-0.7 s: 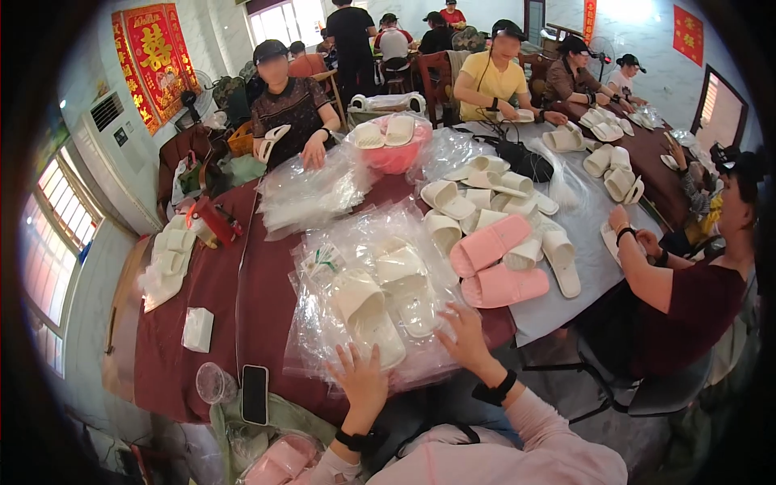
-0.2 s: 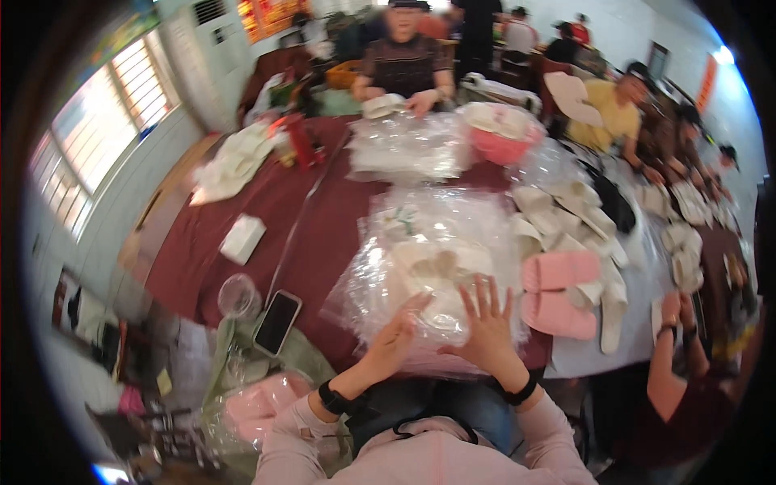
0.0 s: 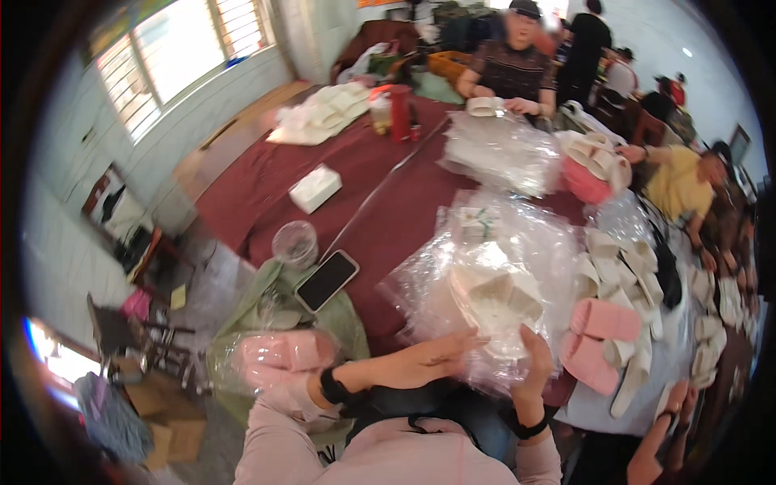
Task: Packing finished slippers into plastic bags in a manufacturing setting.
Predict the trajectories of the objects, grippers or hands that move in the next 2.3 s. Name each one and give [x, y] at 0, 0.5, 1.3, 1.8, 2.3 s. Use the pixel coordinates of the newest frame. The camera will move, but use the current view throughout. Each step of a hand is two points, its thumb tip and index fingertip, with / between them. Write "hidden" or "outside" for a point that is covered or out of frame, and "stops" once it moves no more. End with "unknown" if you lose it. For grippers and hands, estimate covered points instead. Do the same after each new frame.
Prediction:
white slippers in clear plastic bag: [500, 310] [450, 296] [286, 343] [288, 341] [291, 336]
left hand: [456, 365]/[476, 336] [208, 349]/[187, 348] [218, 386]/[221, 384] [280, 357]/[261, 330] [313, 331]/[297, 299]
right hand: [511, 355]/[520, 326] [529, 350]/[527, 334] [348, 376]/[336, 358] [364, 397]/[359, 372] [370, 366]/[374, 364]

